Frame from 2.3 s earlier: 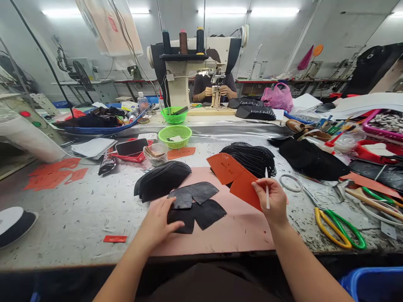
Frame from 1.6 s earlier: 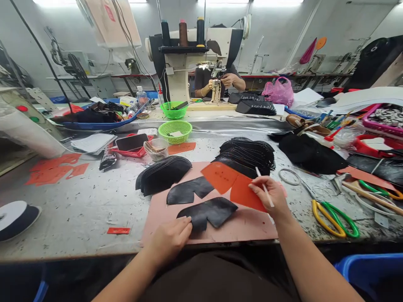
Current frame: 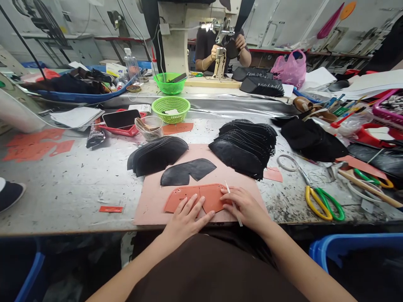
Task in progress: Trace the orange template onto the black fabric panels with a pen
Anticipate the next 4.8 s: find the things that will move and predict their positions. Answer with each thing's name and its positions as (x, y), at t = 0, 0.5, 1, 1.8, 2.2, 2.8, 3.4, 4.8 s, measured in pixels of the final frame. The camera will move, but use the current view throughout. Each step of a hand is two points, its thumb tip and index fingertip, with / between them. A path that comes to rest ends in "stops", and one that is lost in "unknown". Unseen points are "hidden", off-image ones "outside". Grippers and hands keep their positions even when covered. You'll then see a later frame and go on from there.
orange template: (198, 198) (200, 197) (199, 197) (219, 194) (196, 200) (248, 152) (201, 198) (200, 196)
white marking pen: (234, 204) (228, 188) (232, 173) (185, 182) (220, 193) (272, 165) (227, 185) (233, 189)
black fabric panel: (188, 170) (188, 170) (188, 170) (188, 170) (188, 170) (189, 170) (195, 214) hidden
left hand: (210, 231)/(216, 211) (211, 233)/(214, 209) (209, 231)/(213, 211) (209, 227)/(215, 213) (201, 219)/(205, 202) (171, 183)/(173, 189) (182, 210)/(187, 200) (202, 226)/(212, 211)
right hand: (226, 202)/(222, 200) (227, 181)/(225, 187) (220, 177)/(220, 184) (175, 190)/(175, 195) (213, 196)/(214, 193) (264, 156)/(263, 155) (218, 192)/(217, 185) (233, 183)/(229, 190)

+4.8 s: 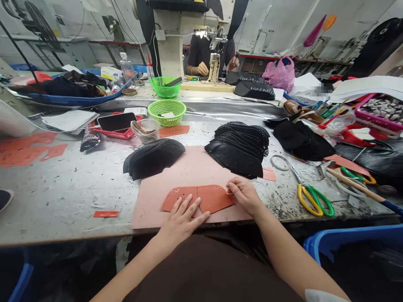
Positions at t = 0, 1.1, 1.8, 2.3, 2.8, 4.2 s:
orange template: (198, 198) (174, 200) (192, 200) (227, 162) hidden (206, 198)
white marking pen: (229, 190) hidden (211, 196) (248, 165) hidden (227, 186)
black fabric panel: hidden hidden hidden (215, 166) (235, 160) (235, 160)
small stack of black fabric panels: (155, 159) (155, 159) (155, 159) (152, 159) (171, 174) (172, 173)
left hand: (200, 228)/(209, 213) (203, 229)/(211, 214) (197, 226)/(202, 205) (145, 177)/(153, 167) (158, 187)/(165, 181) (190, 214)/(195, 203)
right hand: (229, 184)/(226, 191) (177, 189)/(176, 193) (205, 196)/(203, 194) (234, 166)/(238, 167) unknown

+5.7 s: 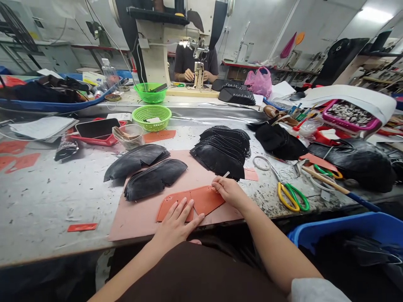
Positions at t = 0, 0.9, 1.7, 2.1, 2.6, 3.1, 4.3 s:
orange template: (192, 202) (209, 198) (193, 203) (226, 161) (192, 206) (193, 207) (194, 204)
white marking pen: (224, 178) hidden (216, 195) (246, 169) (218, 199) (229, 215) (226, 187)
black fabric panel: hidden hidden (178, 218) (213, 171) (218, 169) stops
black fabric panel: hidden hidden (159, 175) (158, 175) (206, 219) hidden hidden
left hand: (199, 243)/(203, 215) (203, 245)/(204, 216) (153, 200)/(157, 190) (145, 188)/(152, 187) (174, 219)/(181, 208) (174, 220)/(179, 208) (199, 244)/(204, 217)
right hand: (212, 183)/(212, 189) (169, 197)/(169, 203) (208, 199)/(211, 194) (238, 165)/(238, 165) (205, 198)/(207, 193) (218, 214)/(216, 210) (216, 188)/(217, 195)

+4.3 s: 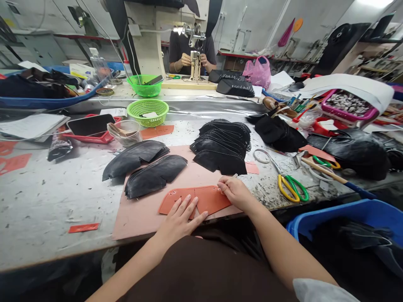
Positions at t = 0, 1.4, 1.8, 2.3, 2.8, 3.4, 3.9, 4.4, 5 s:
orange template: (196, 200) (187, 203) (196, 198) (226, 153) (190, 202) (194, 204) (193, 203) stops
white marking pen: (228, 182) (196, 188) (218, 195) (244, 160) (210, 188) (230, 213) (230, 212) (221, 190) (226, 180)
black fabric panel: hidden hidden (182, 211) (213, 162) (219, 163) stops
black fabric panel: hidden hidden (157, 174) (173, 179) (207, 216) hidden hidden hidden hidden
left hand: (203, 239)/(207, 212) (200, 236)/(205, 214) (148, 195)/(151, 192) (156, 200)/(164, 196) (173, 218)/(178, 205) (176, 216)/(180, 209) (199, 236)/(207, 216) (202, 236)/(204, 213) (203, 237)/(206, 215)
right hand: (218, 183)/(219, 190) (188, 190)/(186, 194) (209, 196)/(212, 192) (237, 156)/(233, 158) (203, 195)/(200, 188) (219, 211)/(216, 209) (220, 207)/(215, 205) (219, 184)/(219, 192) (214, 182)/(215, 188)

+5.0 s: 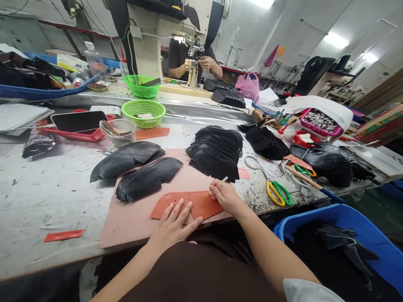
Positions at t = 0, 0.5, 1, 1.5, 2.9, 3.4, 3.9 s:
orange template: (190, 204) (165, 207) (164, 208) (188, 207) hidden hidden (211, 180)
white marking pen: (222, 183) (197, 191) (169, 201) (213, 197) hidden hidden (236, 184)
left hand: (198, 241)/(202, 218) (195, 240)/(203, 218) (194, 231)/(204, 219) (196, 244)/(202, 219) unknown
right hand: (210, 185)/(211, 191) (170, 195)/(169, 200) (168, 199)/(165, 205) (206, 203)/(209, 200) unknown

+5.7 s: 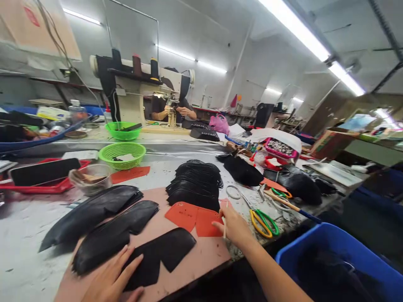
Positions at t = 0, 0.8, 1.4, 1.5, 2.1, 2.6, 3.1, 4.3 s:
orange template: (196, 218) (164, 261) (165, 261) (165, 261) (164, 260) stops
white marking pen: (225, 220) (200, 239) (206, 252) (206, 251) (205, 250) stops
left hand: (138, 285)/(142, 257) (135, 297)/(143, 265) (140, 297)/(145, 268) (140, 297)/(145, 269) (139, 294)/(144, 267) (138, 295)/(143, 267) (137, 296)/(144, 269) (139, 292)/(143, 270)
right hand: (217, 220)/(222, 218) (190, 240)/(190, 241) (194, 259)/(191, 249) (194, 259)/(191, 249) (193, 260)/(191, 249) stops

